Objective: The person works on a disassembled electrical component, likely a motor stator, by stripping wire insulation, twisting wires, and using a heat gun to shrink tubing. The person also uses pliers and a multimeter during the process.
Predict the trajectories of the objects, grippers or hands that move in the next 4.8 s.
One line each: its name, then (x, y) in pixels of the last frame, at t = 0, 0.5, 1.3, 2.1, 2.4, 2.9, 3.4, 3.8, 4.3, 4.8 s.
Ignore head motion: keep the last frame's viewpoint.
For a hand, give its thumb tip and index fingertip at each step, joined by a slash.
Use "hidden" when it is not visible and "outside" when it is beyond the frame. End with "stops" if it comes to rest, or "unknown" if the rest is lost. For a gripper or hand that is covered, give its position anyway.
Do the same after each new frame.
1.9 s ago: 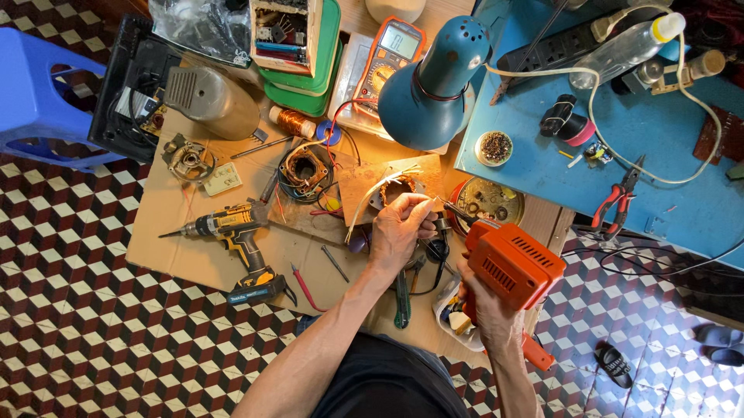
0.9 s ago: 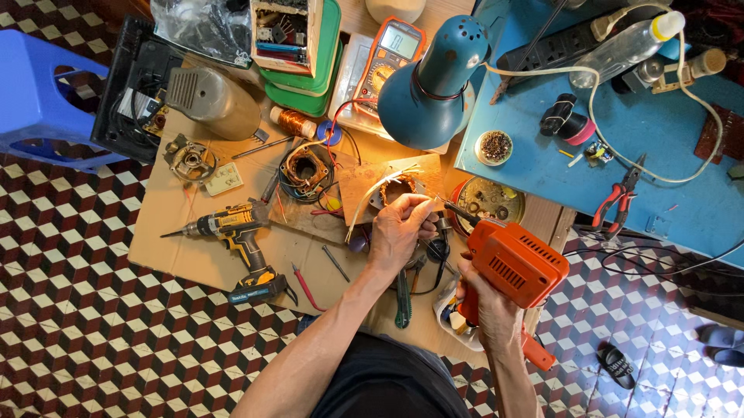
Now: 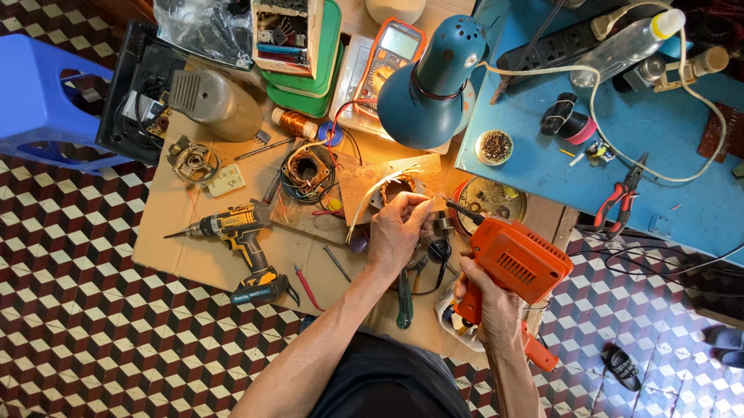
orange soldering gun: (518, 260) (519, 259) (522, 258) (526, 255) (524, 256) (517, 255) (517, 259) (518, 260) (515, 258) (538, 253)
right hand: (465, 263)/(467, 255) (466, 263)/(468, 254) (468, 262)/(470, 255) (472, 260)/(474, 253) (471, 262)/(472, 252) (467, 263)/(469, 252) (470, 267)/(472, 261) (471, 269)/(473, 273) (473, 273)/(477, 271) (484, 256)/(491, 254)

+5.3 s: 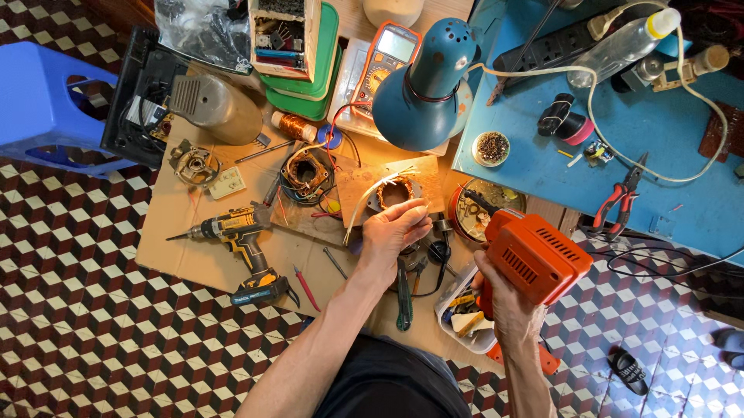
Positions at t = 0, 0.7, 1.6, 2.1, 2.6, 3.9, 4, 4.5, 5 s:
orange soldering gun: (536, 255) (548, 206) (555, 278) (573, 271) (567, 256) (523, 244) stops
left hand: (418, 210)/(422, 203) (405, 217)/(412, 217) (430, 218)/(428, 205) (430, 198)/(428, 192) (439, 209)/(441, 211) (426, 216)/(419, 208) stops
right hand: (482, 257)/(487, 252) (500, 209)/(506, 206) (504, 279)/(507, 263) (519, 278)/(518, 260) (513, 265)/(514, 252) (476, 264)/(478, 263) stops

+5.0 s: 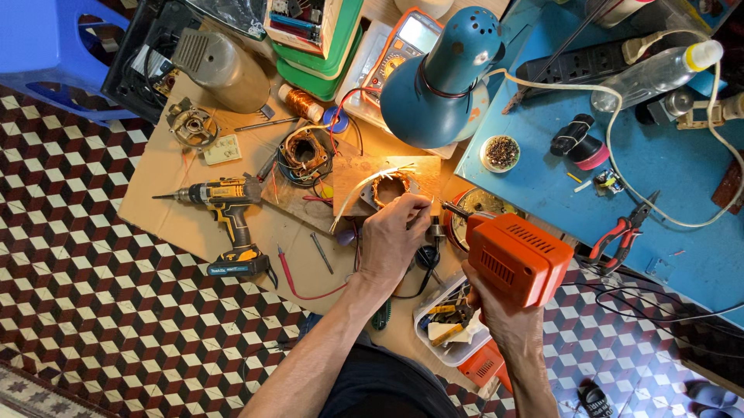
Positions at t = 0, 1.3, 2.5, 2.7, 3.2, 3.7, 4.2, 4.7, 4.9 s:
orange soldering gun: (517, 258) (511, 252) (543, 263) (546, 267) (550, 265) (550, 262) (536, 260) (520, 262) (525, 262)
left hand: (429, 212)/(422, 202) (426, 216)/(421, 210) (429, 219)/(424, 204) (440, 211)/(427, 198) (434, 202)/(439, 199) (438, 208)/(445, 211) (426, 209)/(424, 203) stops
right hand: (468, 269)/(473, 275) (469, 269)/(481, 265) (485, 271)/(484, 287) (486, 273)/(487, 280) (489, 269)/(490, 273) (487, 267)/(490, 270) (478, 271)/(479, 275) (466, 275)/(473, 292) (471, 275)/(477, 292)

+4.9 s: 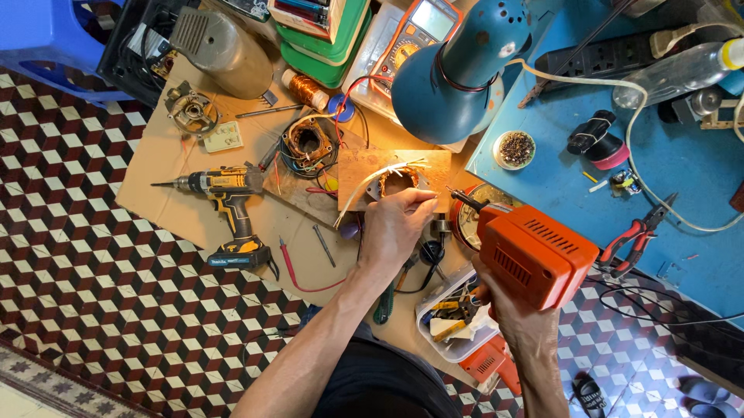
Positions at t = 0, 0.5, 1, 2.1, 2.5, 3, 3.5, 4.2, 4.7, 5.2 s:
right hand: (479, 266)/(484, 283) (473, 269)/(481, 280) (475, 268)/(484, 277) (473, 264)/(483, 278) (476, 261)/(485, 276) (477, 263)/(485, 272) (476, 264)/(486, 276) (477, 265)/(488, 273) (479, 268)/(492, 259) (480, 269)/(495, 256)

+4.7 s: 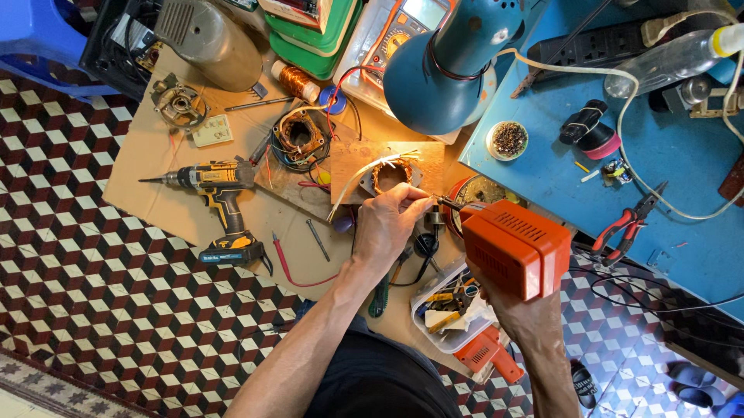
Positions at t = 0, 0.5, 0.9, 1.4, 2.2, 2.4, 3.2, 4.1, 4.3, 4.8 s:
orange soldering gun: (515, 247) (515, 248) (517, 249) (520, 252) (514, 241) (515, 240) (516, 244) (516, 247) (516, 248) (555, 268)
right hand: (472, 264)/(485, 254) (473, 265)/(488, 251) (473, 266)/(486, 257) (475, 269)/(486, 267) (466, 259)/(480, 266) (464, 259)/(478, 260) (470, 262)/(484, 259) (471, 264)/(485, 258) (473, 267)/(488, 256) (500, 281)/(506, 289)

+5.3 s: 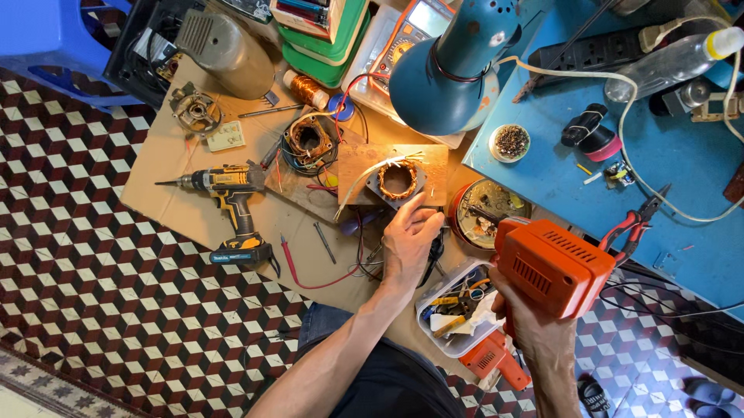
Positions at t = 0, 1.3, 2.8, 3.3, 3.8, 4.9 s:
orange soldering gun: (552, 266) (540, 256) (522, 251) (519, 251) (517, 249) (526, 257)
left hand: (438, 218)/(424, 196) (443, 209)/(444, 206) (441, 211)/(436, 207) stops
right hand: (495, 274)/(498, 283) (482, 269)/(488, 285) (472, 265)/(482, 272) (473, 265)/(485, 260) (473, 264)/(488, 252) (474, 270)/(484, 285)

